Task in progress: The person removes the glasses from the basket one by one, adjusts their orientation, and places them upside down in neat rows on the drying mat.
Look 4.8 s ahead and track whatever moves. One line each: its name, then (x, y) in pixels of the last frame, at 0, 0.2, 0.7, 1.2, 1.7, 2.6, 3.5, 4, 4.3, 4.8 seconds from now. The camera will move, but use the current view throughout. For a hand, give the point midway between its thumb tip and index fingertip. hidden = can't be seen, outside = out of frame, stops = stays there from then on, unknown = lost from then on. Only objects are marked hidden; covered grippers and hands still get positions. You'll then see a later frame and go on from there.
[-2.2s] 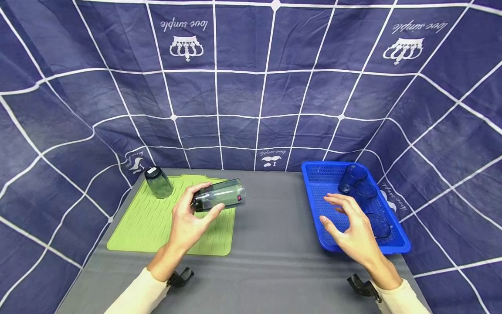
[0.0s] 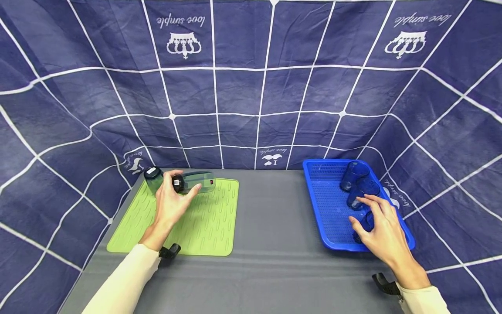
right hand: (355, 212) (356, 212) (356, 213) (358, 214) (358, 215) (361, 216) (367, 220) stops

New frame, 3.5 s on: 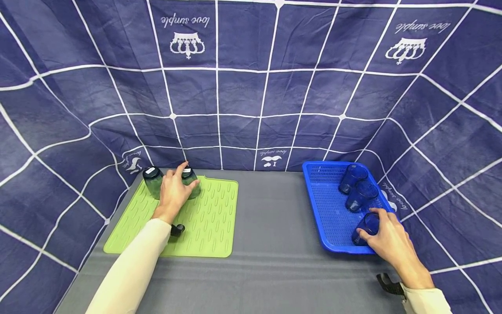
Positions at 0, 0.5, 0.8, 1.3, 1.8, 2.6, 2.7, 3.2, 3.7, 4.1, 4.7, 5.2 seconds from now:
dark translucent drinking glass: (367, 229) (367, 229) (368, 229) (366, 229) (364, 222) (346, 202) (342, 201) (333, 196) (322, 195) (315, 194) (311, 191) (308, 189)
left hand: (186, 172) (187, 172) (188, 173) (187, 173) (188, 173) (187, 175) (187, 174) (187, 174) (185, 175) (185, 174) (193, 170) (205, 171)
right hand: (366, 222) (366, 222) (365, 223) (363, 222) (361, 213) (340, 197) (337, 195) (327, 190) (318, 189) (311, 188) (306, 185) (303, 183)

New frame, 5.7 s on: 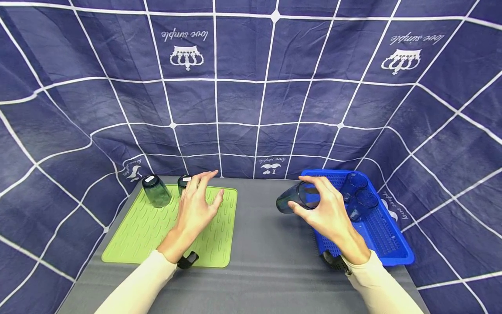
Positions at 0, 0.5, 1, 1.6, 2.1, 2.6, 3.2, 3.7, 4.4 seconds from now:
dark translucent drinking glass: (297, 198) (294, 200) (290, 201) (283, 204) (278, 205) (270, 207) (268, 209) (268, 210) (262, 207)
left hand: (216, 183) (230, 189) (240, 194) (250, 201) (255, 204) (259, 208) (262, 211) (262, 213) (255, 210)
right hand: (293, 193) (289, 194) (286, 197) (282, 200) (282, 200) (279, 200) (278, 203) (279, 202) (272, 200)

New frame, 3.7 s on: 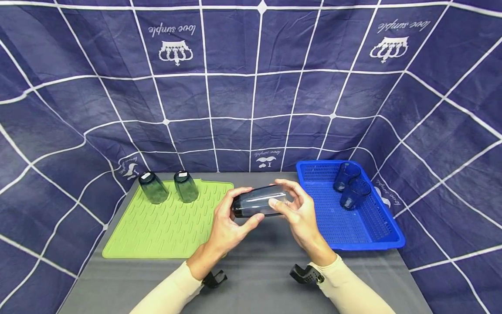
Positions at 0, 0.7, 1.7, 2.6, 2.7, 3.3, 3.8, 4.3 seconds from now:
dark translucent drinking glass: (260, 201) (254, 198) (248, 198) (243, 197) (242, 197) (239, 194) (235, 192) (229, 190)
left hand: (254, 204) (248, 202) (241, 200) (235, 198) (234, 198) (230, 196) (226, 194) (220, 190)
right hand: (271, 193) (265, 191) (259, 189) (266, 187) (267, 186) (276, 185) (287, 183) (297, 181)

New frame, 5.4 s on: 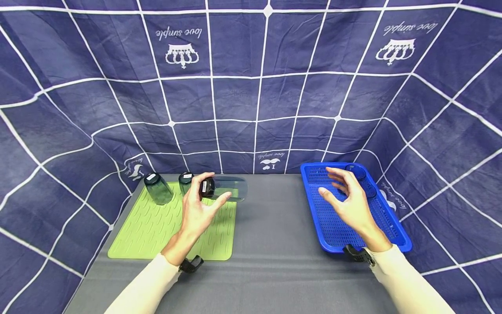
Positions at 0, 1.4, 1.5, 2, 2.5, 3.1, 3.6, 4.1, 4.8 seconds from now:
left hand: (217, 185) (213, 176) (213, 176) (212, 176) (212, 178) (215, 180) (219, 179) (222, 178) (224, 178)
right hand: (324, 180) (342, 179) (343, 179) (349, 180) (352, 183) (358, 185) (360, 188) stops

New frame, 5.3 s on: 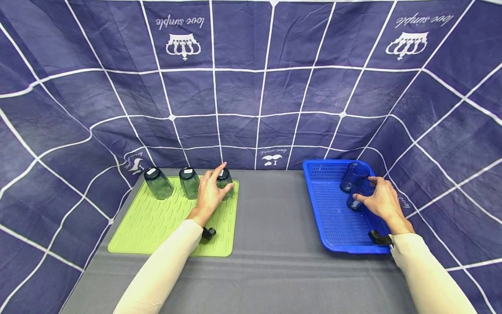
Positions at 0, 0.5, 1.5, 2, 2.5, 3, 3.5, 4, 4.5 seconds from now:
dark translucent drinking glass: (361, 194) (361, 195) (361, 196) (360, 196) (357, 195) (354, 192) (351, 190) (348, 188) (344, 187)
right hand: (365, 188) (365, 188) (364, 190) (364, 190) (361, 187) (356, 184) (353, 183) (350, 181) (345, 180)

